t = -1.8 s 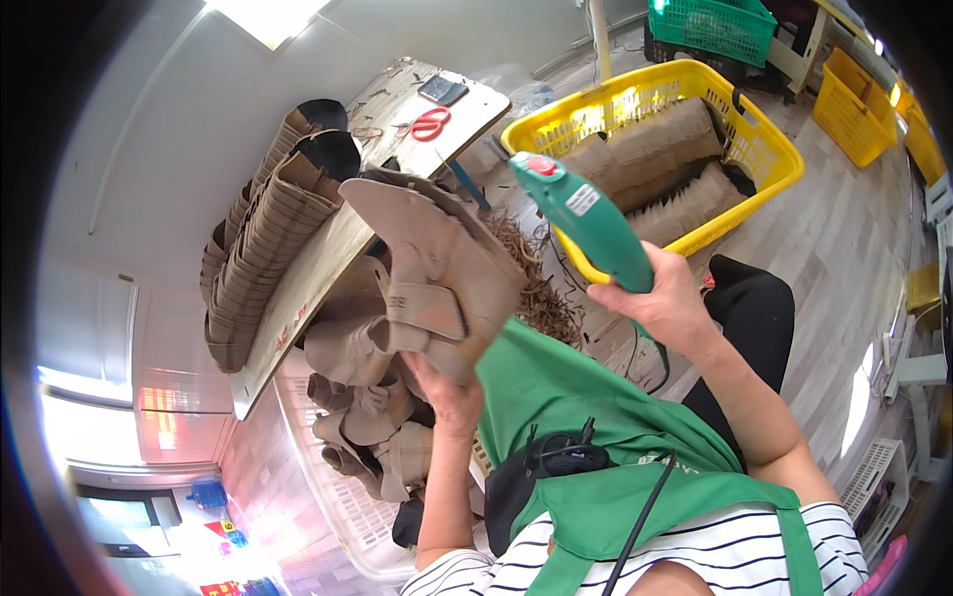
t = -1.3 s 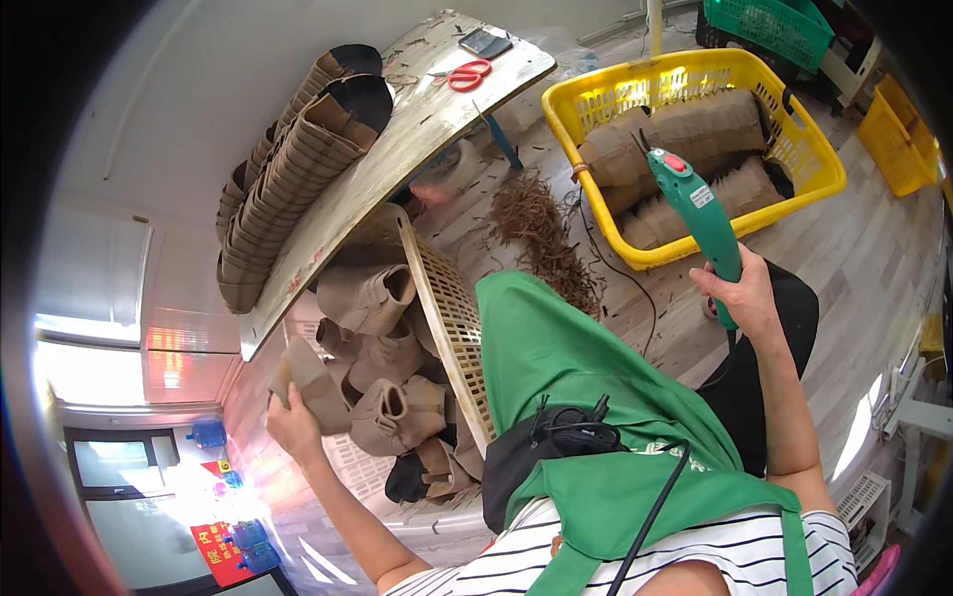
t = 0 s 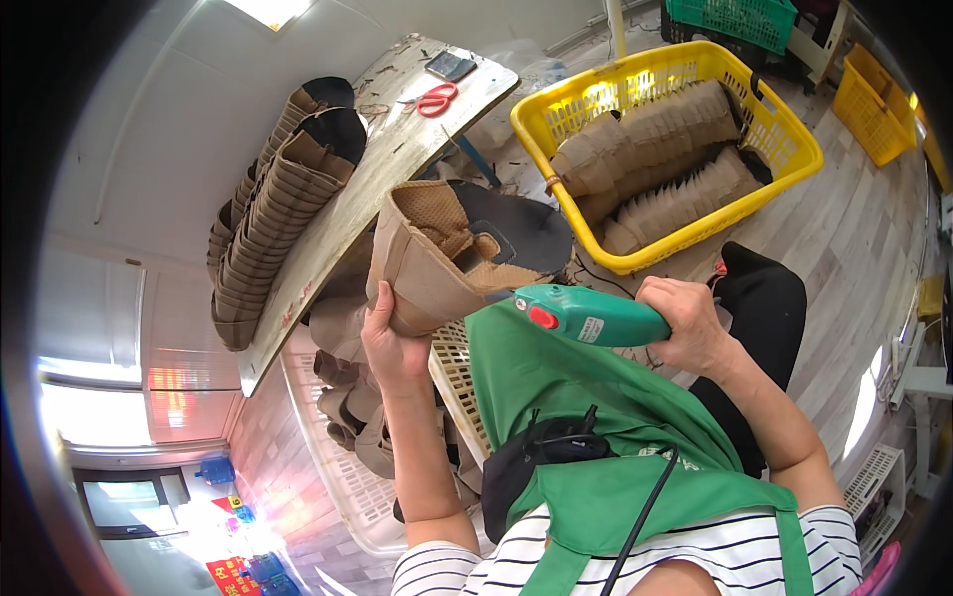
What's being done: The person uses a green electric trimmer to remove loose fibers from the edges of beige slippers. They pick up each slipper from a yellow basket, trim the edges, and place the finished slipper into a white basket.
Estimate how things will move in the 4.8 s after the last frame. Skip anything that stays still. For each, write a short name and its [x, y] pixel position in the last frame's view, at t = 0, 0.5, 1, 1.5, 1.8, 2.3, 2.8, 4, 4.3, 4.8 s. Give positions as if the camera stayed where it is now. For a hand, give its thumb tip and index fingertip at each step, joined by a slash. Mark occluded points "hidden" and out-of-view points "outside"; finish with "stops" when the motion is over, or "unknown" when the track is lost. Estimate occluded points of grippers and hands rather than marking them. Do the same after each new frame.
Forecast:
green electric trimmer: [599, 317] [576, 303] [581, 282] [579, 286] [583, 260] [623, 192] [704, 175] [713, 170] [703, 169] [704, 170]
beige slipper upper: [447, 261] [457, 255] [437, 244] [422, 242] [446, 245] [366, 301] [388, 413] stops
nested beige slipper uppers: [585, 159] [585, 159] [585, 159] [585, 159] [585, 159] [585, 159] [585, 159] [595, 160] [601, 167] [602, 170]
left hand: [382, 285]/[390, 264] [453, 317]/[427, 266] [471, 307]/[461, 287] [452, 315]/[451, 291] [472, 335]/[483, 314] [414, 381]/[410, 362] [573, 217]/[563, 203] [573, 156]/[565, 159] [556, 174]/[558, 175] [589, 166]/[582, 165]
right hand: [643, 330]/[649, 311] [599, 343]/[621, 318] [595, 344]/[608, 315] [598, 346]/[609, 313] [593, 327]/[604, 292] [620, 259]/[635, 247] [694, 210]/[702, 213] [702, 199]/[711, 204] stops

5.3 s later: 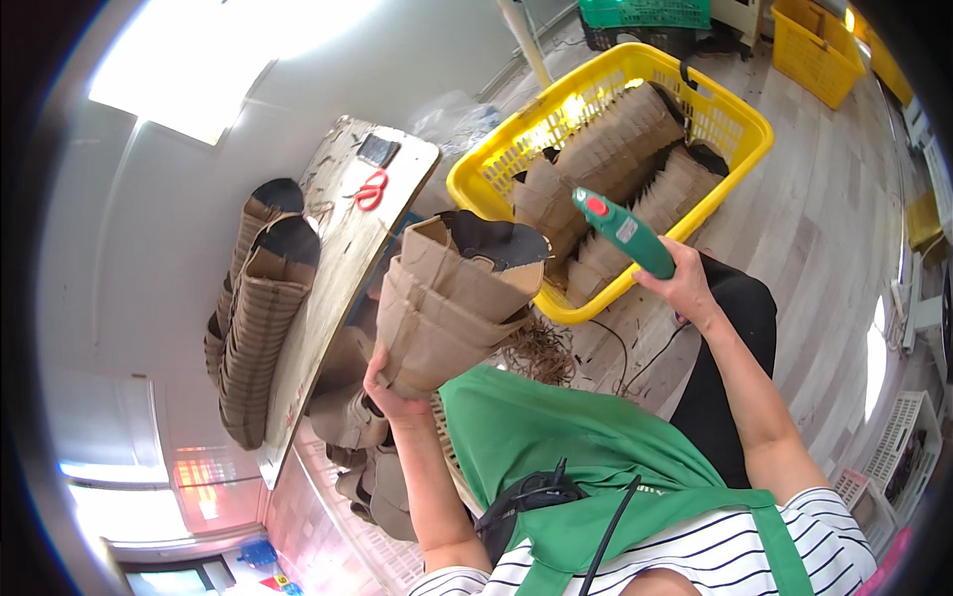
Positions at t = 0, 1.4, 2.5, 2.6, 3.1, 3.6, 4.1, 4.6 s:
green electric trimmer: [630, 238] [551, 374] [518, 376] [516, 374] [512, 360] [482, 309] [547, 276] [537, 365]
nested beige slipper uppers: [447, 305] [389, 383] [393, 370] [390, 363] [382, 361] [403, 361] [318, 479] [328, 446]
left hand: [377, 352]/[388, 326] [332, 433]/[334, 406] [417, 448]/[384, 404] [424, 445]/[388, 404] [438, 432]/[399, 408] [460, 435]/[440, 418] [342, 492]/[335, 491] [288, 486]/[287, 459]
right hand: [637, 271]/[651, 260] [602, 355]/[596, 345] [550, 415]/[564, 387] [547, 418]/[560, 389] [538, 418]/[543, 381] [498, 380]/[514, 352] [562, 336]/[578, 325] [581, 376]/[576, 360]

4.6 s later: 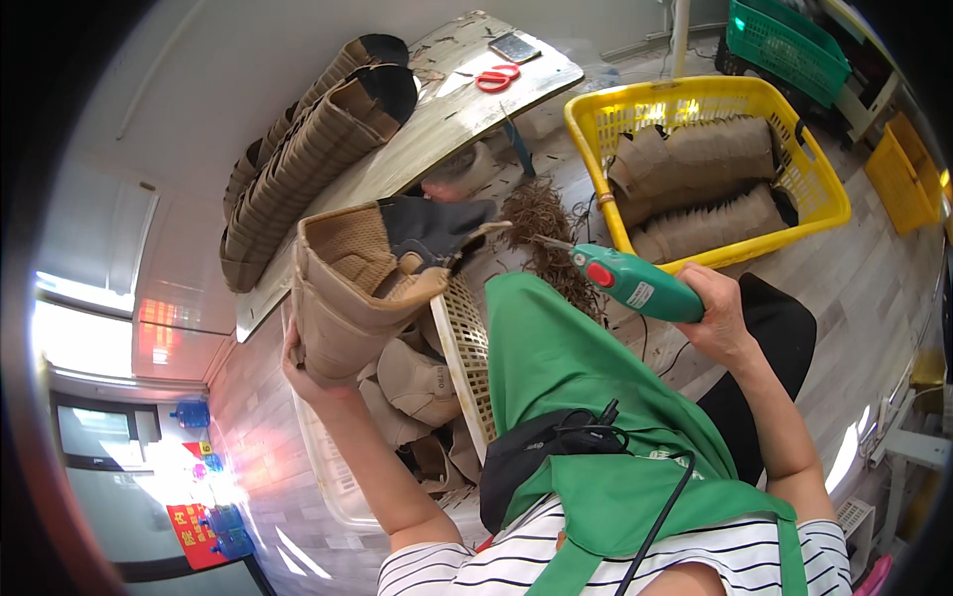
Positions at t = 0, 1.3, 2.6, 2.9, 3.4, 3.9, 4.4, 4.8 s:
green electric trimmer: [640, 285] [626, 299] [630, 271] [624, 244] [640, 197] [684, 240] [641, 289] [637, 292]
nested beige slipper uppers: [365, 291] [453, 250] [478, 219] [485, 223] [460, 231] [286, 342] [425, 262] [450, 255]
left hand: [288, 326]/[299, 294] [368, 263]/[391, 237] [507, 303]/[499, 281] [507, 313]/[508, 294] [468, 315]/[451, 292] [262, 353]/[267, 343] [345, 271]/[368, 233] [370, 261]/[402, 223]
right hand: [675, 311]/[683, 292] [673, 312]/[680, 298] [630, 337]/[644, 303] [622, 315]/[634, 283] [632, 264]/[645, 251] [683, 296]/[694, 277] [681, 308]/[687, 291] [682, 304]/[690, 289]

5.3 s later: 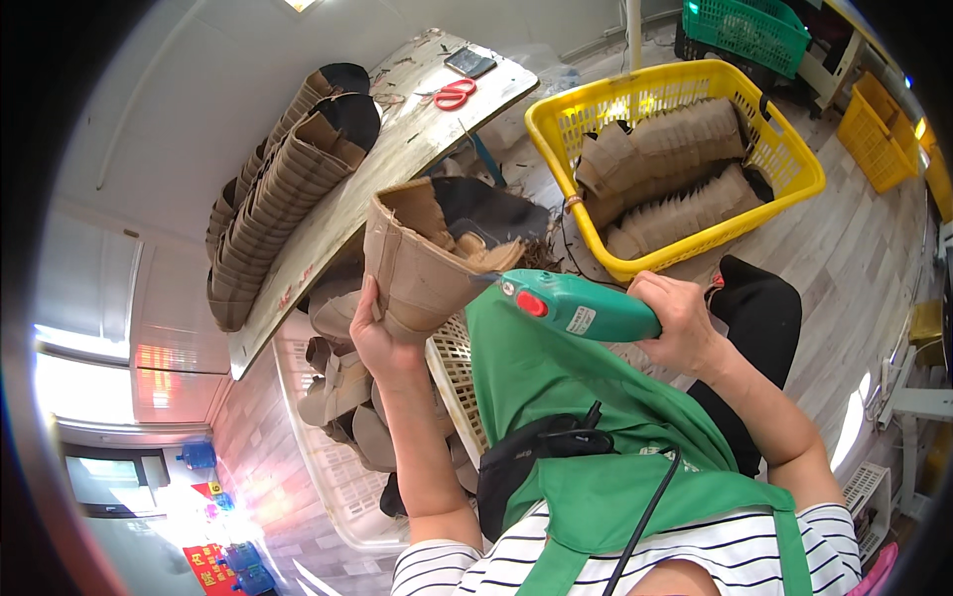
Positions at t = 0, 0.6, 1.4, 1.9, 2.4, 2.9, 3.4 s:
green electric trimmer: [584, 307] [585, 292] [590, 230] [653, 214] [617, 251] [599, 266] [602, 269]
nested beige slipper uppers: [432, 261] [465, 238] [459, 214] [291, 356] [352, 347] stops
left hand: [368, 282]/[377, 257] [444, 299]/[430, 253] [486, 312]/[495, 307] [342, 388]/[329, 376] [400, 343]/[362, 310] [364, 350]/[354, 348] [377, 316]/[371, 313]
right hand: [626, 329]/[640, 305] [606, 342]/[627, 312] [591, 303]/[603, 271] [646, 267]/[658, 264] [621, 305]/[633, 291] [608, 318]/[619, 303] [611, 323]/[621, 306]

